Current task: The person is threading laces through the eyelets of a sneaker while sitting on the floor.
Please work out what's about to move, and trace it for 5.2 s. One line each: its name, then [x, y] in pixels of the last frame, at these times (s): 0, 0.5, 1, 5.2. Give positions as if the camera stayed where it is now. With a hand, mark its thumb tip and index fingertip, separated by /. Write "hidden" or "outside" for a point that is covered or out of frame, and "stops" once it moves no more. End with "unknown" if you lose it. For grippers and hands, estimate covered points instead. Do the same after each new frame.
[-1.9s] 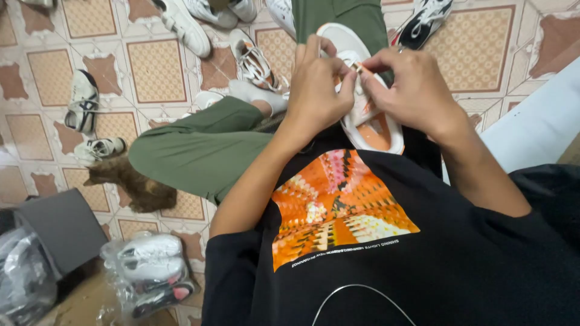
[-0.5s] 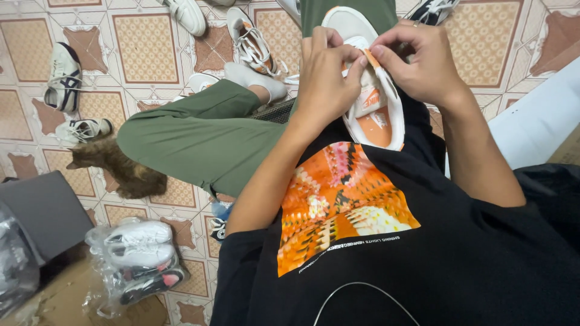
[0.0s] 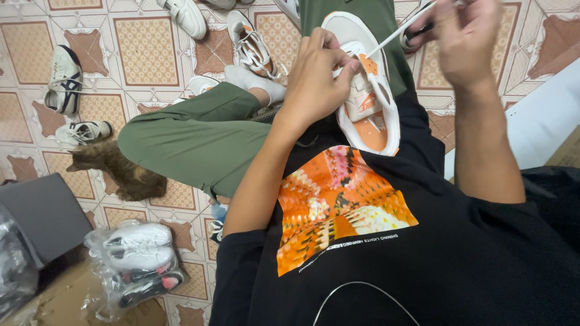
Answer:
white shoelace: [395, 34] [377, 47] [359, 60] hidden
left hand: [352, 65]/[348, 69] [350, 65]/[345, 75] [349, 67]/[339, 74] [348, 82]/[341, 74]

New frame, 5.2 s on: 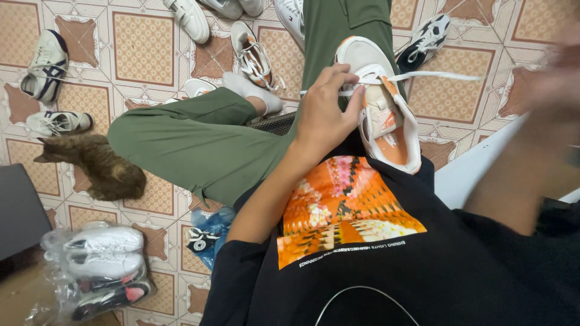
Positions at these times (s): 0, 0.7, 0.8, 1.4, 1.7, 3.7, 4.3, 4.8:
white and orange sneaker: [382, 104] [376, 107] [376, 106] [375, 101] [376, 102] [351, 93] [358, 93] [346, 102]
white shoelace: hidden [369, 77] [368, 77] [368, 72] [369, 73] hidden [353, 65] [353, 69]
left hand: [360, 92]/[354, 84] [346, 86]/[349, 82] [346, 84]/[348, 79] [349, 81]/[350, 77] [348, 85]/[350, 79] [323, 106]/[330, 77] [343, 87]/[337, 81] [335, 85]/[333, 77]

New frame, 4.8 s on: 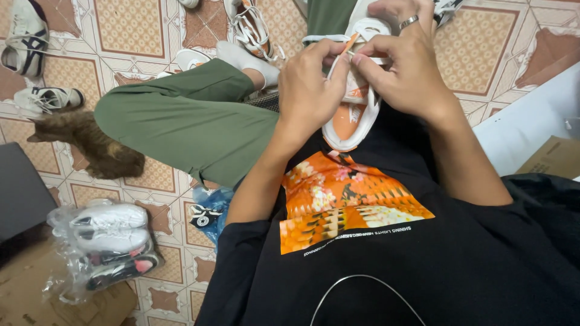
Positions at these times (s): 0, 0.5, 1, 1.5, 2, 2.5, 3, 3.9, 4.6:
white and orange sneaker: [354, 80] [359, 80] [360, 74] [366, 71] [371, 70] [371, 74] [371, 75] [375, 80] [382, 69]
white shoelace: [364, 41] [368, 37] [363, 38] [318, 32] [234, 49] [351, 51] [377, 45] [337, 46] [365, 37]
left hand: [343, 60]/[341, 50] [350, 58]/[348, 46] [345, 43]/[348, 42] [234, 13]/[240, 8] [41, 52]/[40, 54] [266, 65]/[265, 45] [355, 54]/[353, 43] [278, 32]/[276, 53] [340, 52]/[341, 59]
right hand: [356, 58]/[361, 58] [357, 54]/[358, 50] [360, 52]/[362, 48] [375, 54]/[376, 60] [386, 56]/[379, 66] [378, 63]/[384, 65] [376, 65]/[388, 64] [387, 52]/[390, 66] [381, 73]/[407, 13]

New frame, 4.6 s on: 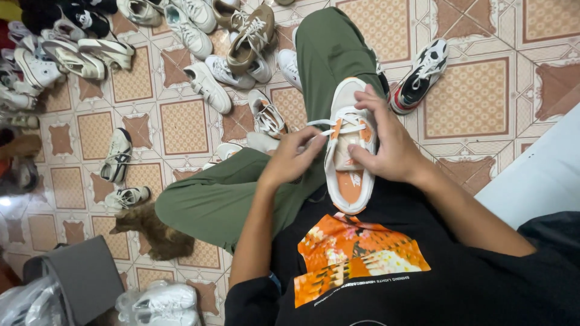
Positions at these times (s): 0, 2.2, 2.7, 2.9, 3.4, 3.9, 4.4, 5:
white shoelace: [337, 125] hidden hidden hidden [337, 123] [345, 117] [346, 116] [341, 109]
right hand: [351, 150]/[357, 109] [361, 154]/[361, 133] [355, 147]/[361, 128] [356, 146]/[360, 128] [354, 148]/[356, 129] [365, 144]/[359, 128] [370, 146]/[361, 126] [358, 147]/[355, 119]

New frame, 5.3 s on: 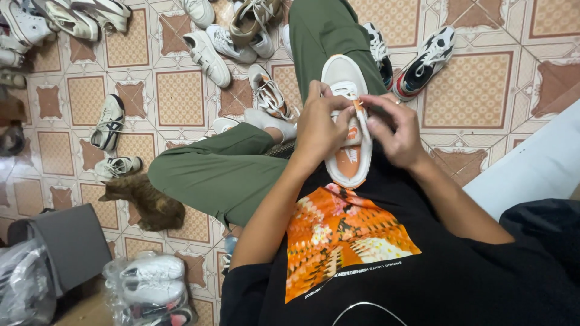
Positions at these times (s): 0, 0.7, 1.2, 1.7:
white and orange sneaker: [349, 122] [353, 134] [354, 143] [355, 142]
white shoelace: [346, 93] [396, 100] [447, 91] [511, 78]
left hand: [350, 112]/[351, 112] [349, 120]/[344, 124] [347, 124]/[343, 121] [346, 124]/[343, 123]
right hand: [364, 120]/[361, 100] [466, 68]/[457, 72] outside outside

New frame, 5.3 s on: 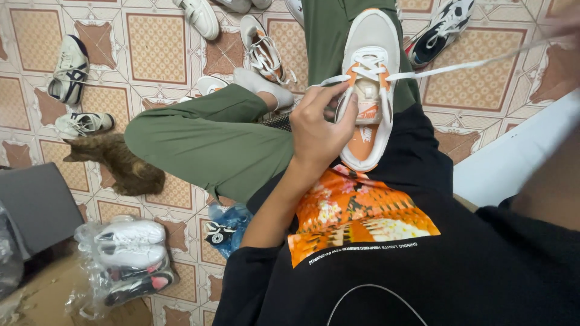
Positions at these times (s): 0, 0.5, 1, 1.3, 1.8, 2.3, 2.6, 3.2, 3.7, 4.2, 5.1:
white and orange sneaker: [368, 91] [368, 95] [366, 99] [364, 100] [364, 99] [367, 97] [367, 97] [368, 98] [372, 99] [374, 106] [377, 100]
white shoelace: [426, 72] [363, 63] [358, 66] [357, 66] [358, 65] [295, 76] [255, 93] [234, 104] [260, 100] [366, 81] [371, 77]
left hand: [352, 100]/[346, 85] [348, 101]/[347, 81] [345, 97]/[345, 78] [347, 97]/[344, 78] [342, 82]/[342, 80] [219, 65]/[222, 67] [105, 103]/[110, 107] [43, 137]/[54, 141] [101, 127]/[102, 128] [298, 92]/[300, 76] [341, 89]/[346, 91]
right hand: [505, 25]/[501, 30] [376, 90]/[376, 70] [361, 88]/[370, 80] [357, 87]/[365, 81] [362, 87]/[363, 78] [377, 84]/[371, 75] [375, 83]/[369, 71] [372, 79]/[370, 62] [376, 86]/[385, 66] [392, 87]/[389, 76] [385, 102]/[400, 89]

